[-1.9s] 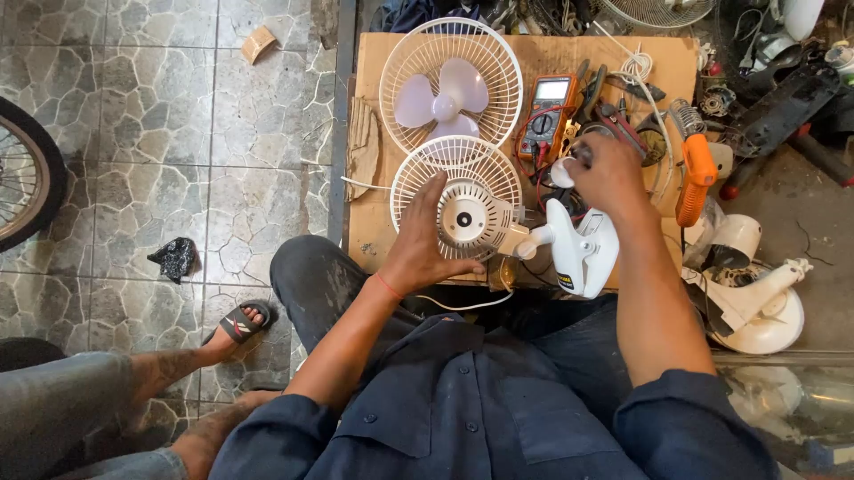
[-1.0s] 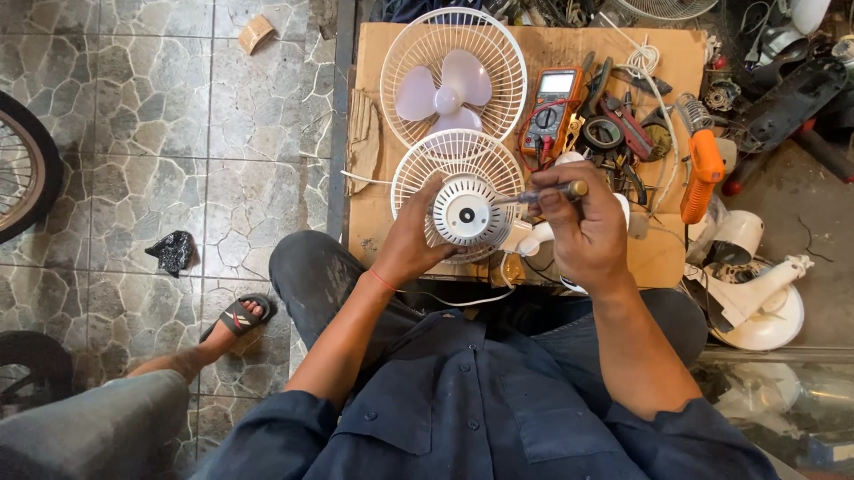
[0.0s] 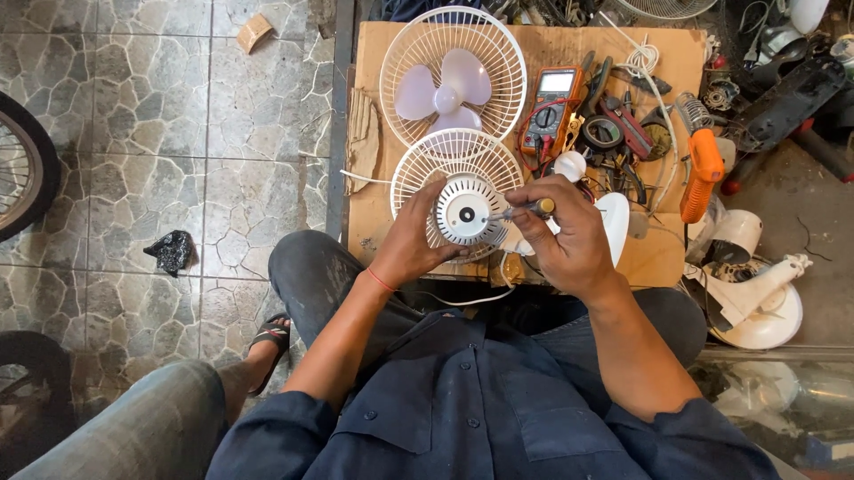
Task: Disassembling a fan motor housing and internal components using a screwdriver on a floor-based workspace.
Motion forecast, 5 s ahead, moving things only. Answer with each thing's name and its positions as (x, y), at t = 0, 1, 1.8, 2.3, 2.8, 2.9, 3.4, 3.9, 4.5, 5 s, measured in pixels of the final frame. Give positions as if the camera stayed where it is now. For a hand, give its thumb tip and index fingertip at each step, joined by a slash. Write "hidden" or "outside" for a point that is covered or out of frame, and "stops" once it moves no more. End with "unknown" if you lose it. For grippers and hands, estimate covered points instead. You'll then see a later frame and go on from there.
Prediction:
white fan motor body with clip base: (472, 217) (476, 218) (522, 178) (553, 160) (512, 289) (512, 292) (508, 302) (542, 216) (569, 205) (554, 205)
white rear fan grille with vented hub: (456, 187) (459, 190) (444, 181) (476, 161) (514, 161) (517, 165) (522, 171) (429, 95) (470, 81) (471, 84)
small white oscillation knob: hidden hidden hidden hidden hidden hidden hidden hidden (606, 132) (586, 131)
left hand: (471, 252)/(446, 178) (431, 200)/(392, 181) (404, 183)/(381, 153) (399, 185)/(429, 155) (444, 183)/(403, 163) (434, 193)/(437, 181) (433, 203)/(440, 188) (370, 168)/(363, 146) (432, 111)/(422, 117) (433, 189)/(434, 182)
right hand: (517, 208)/(512, 195) (478, 252)/(502, 163) (517, 214)/(542, 161) (571, 186)/(560, 187) (558, 195)/(555, 173) (548, 207)/(554, 178) (519, 239)/(549, 201) (576, 207)/(535, 185) (611, 200)/(565, 186) (594, 195)/(552, 180)

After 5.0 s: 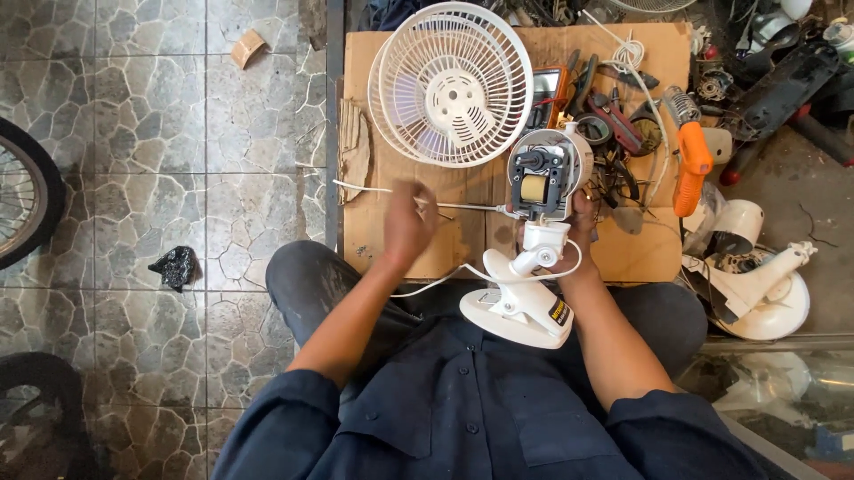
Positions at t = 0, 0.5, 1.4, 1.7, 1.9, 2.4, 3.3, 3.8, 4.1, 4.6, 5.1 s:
white fan motor body with clip base: (543, 203) (543, 202) (508, 214) (496, 201) (491, 202) (490, 205) (476, 231) (468, 218) (466, 210) stops
yellow-capped screwdriver: hidden hidden hidden hidden hidden (540, 209) (566, 224) (618, 194) (574, 178) (559, 180) (529, 178)
small white oscillation knob: (571, 128) (568, 125) (513, 139) (495, 143) (487, 150) (497, 154) (490, 251) (488, 229) (492, 213) stops
left hand: (423, 192)/(424, 185) (424, 189)/(422, 188) (477, 233)/(459, 187) (515, 239)/(480, 208) (512, 245)/(481, 218) (499, 256)/(461, 198) (486, 274)/(448, 196) (474, 261)/(434, 197) (466, 258)/(435, 195) (468, 255)/(435, 194) (473, 254)/(438, 194)
right hand: (582, 191)/(540, 179) (582, 187)/(534, 181) (545, 203)/(501, 193) (524, 212)/(488, 200) (505, 216)/(484, 202) (512, 218)/(508, 190) (518, 282)/(514, 171) (645, 176)/(619, 145) (627, 164)/(610, 154) (615, 157)/(590, 157) (551, 161)/(537, 142)

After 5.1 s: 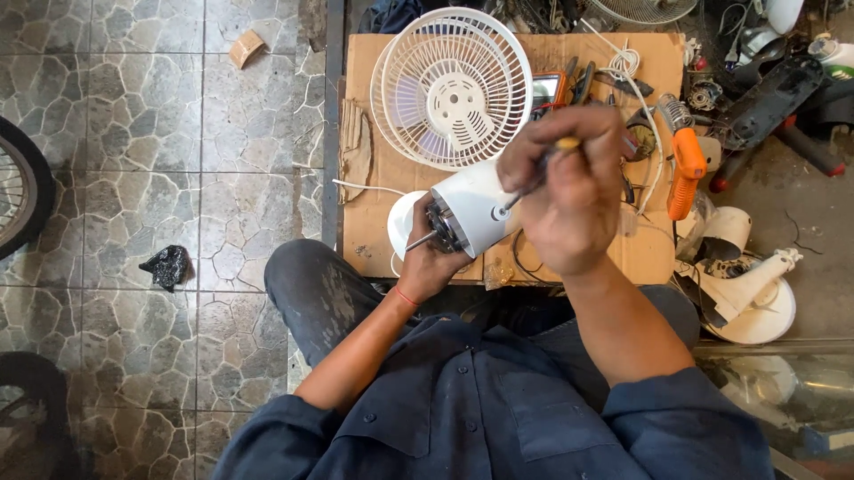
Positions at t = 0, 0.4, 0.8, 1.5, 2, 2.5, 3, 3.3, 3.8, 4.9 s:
yellow-capped screwdriver: (539, 175) (550, 193) (553, 191) (548, 172) (546, 167) (546, 162) (562, 148) (522, 210) (506, 211) (547, 142)
small white oscillation knob: (500, 212) (505, 211) (505, 216) (503, 211) (496, 209) (499, 209) (499, 207) (500, 208) hidden (526, 146)
right hand: (561, 158)/(548, 139) (588, 184)/(558, 193) (592, 179)/(565, 202) (612, 139)/(558, 140) (607, 132)/(550, 117) (626, 117)/(551, 140) (529, 168)/(537, 148) (505, 216)/(504, 197) (498, 212)/(505, 195) (519, 163)/(522, 143)

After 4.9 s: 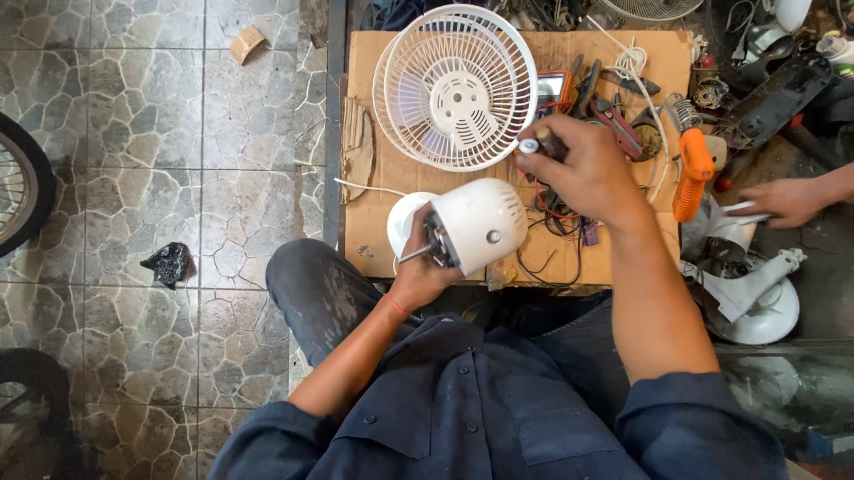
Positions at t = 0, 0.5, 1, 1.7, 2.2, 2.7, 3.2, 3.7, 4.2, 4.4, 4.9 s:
white fan motor body with clip base: (471, 227) (472, 229) (473, 226) (472, 218) (471, 215) (473, 209) (472, 211) (445, 182) (455, 191) (454, 196) (445, 223)
yellow-capped screwdriver: (550, 141) (519, 172) hidden hidden hidden (539, 212) (535, 220) (526, 176) hidden hidden hidden
small white oscillation knob: (528, 145) (506, 172) hidden hidden hidden hidden hidden hidden hidden hidden hidden
left hand: (472, 268)/(438, 203) (472, 268)/(438, 204) (473, 268)/(440, 203) (474, 263)/(441, 199) (473, 259)/(440, 196) (482, 260)/(445, 192) (487, 263)/(440, 187) (418, 190)/(448, 190) (419, 207)/(464, 213) (382, 194)/(465, 202) (378, 194)/(443, 184)
right hand: (521, 162)/(525, 142) (500, 183)/(503, 172) (496, 171)/(506, 170) (500, 170)/(509, 169) (511, 181)/(513, 170) (547, 207)/(512, 151) (507, 232)/(492, 170) (500, 171)/(488, 130) (448, 203)/(489, 126) (447, 210)/(496, 138) (435, 247)/(487, 171)

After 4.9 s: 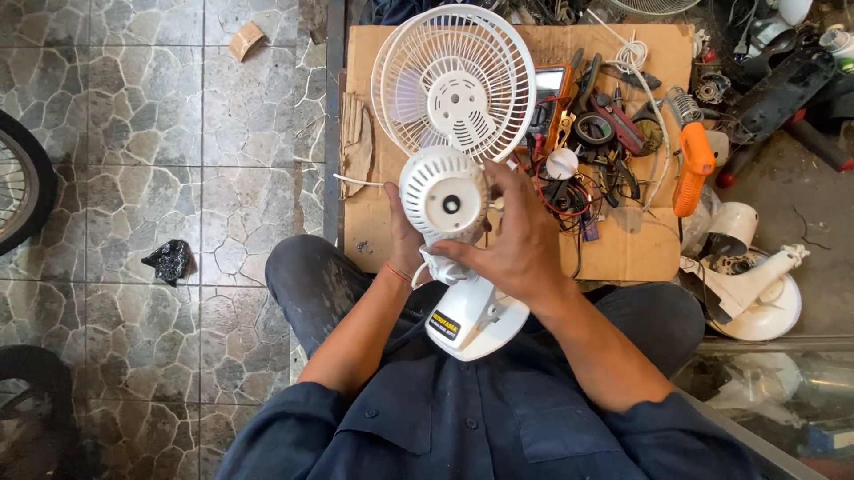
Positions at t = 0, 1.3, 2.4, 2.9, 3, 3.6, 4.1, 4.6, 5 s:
left hand: (379, 189)/(444, 179) (393, 188)/(463, 191) (396, 190)/(465, 196) (394, 192)/(463, 191) (397, 193)/(464, 191) (402, 193)/(467, 196) stops
right hand: (437, 241)/(490, 165) (530, 228)/(531, 220) (512, 238)/(515, 227) (535, 234)/(497, 223) (542, 224)/(501, 227) (513, 222)/(493, 219) (523, 262)/(512, 283) (520, 241)/(502, 253) (518, 236)/(492, 229)

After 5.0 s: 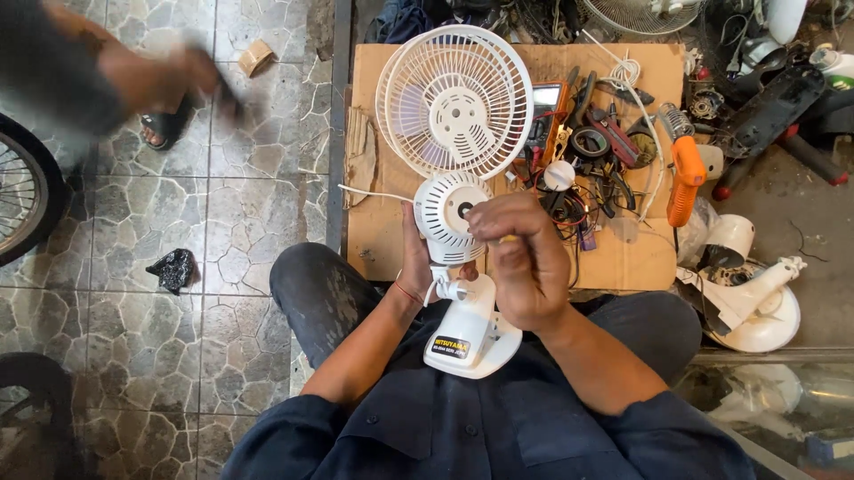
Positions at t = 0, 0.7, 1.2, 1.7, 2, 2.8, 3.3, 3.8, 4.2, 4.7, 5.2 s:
white fan motor body with clip base: (451, 235) (455, 236) (458, 237) (462, 239) (464, 239) (472, 243) (472, 246) (472, 250) (469, 245) (472, 248) (476, 249)
yellow-capped screwdriver: (504, 239) (513, 227) (525, 221) (523, 227) (532, 222) (546, 208) (536, 210) (526, 213) (510, 212) (528, 208) (521, 210)
left hand: (398, 207)/(460, 207) (403, 208)/(474, 214) (406, 208)/(462, 206) (413, 209)/(473, 211) (412, 211)/(477, 214) (420, 208)/(492, 225) (421, 208)/(493, 227) (417, 206)/(492, 229) (419, 214)/(481, 221) (415, 210)/(491, 232) (420, 213)/(495, 232)
right hand: (513, 243)/(488, 236) (544, 220)/(499, 220) (571, 210)/(520, 225) (578, 210)/(519, 219) (599, 202)/(524, 217) (641, 191)/(555, 213) (603, 190)/(533, 208) (562, 204)/(547, 237) (538, 211)/(506, 208) (551, 211)/(541, 227) (528, 201)/(516, 245)

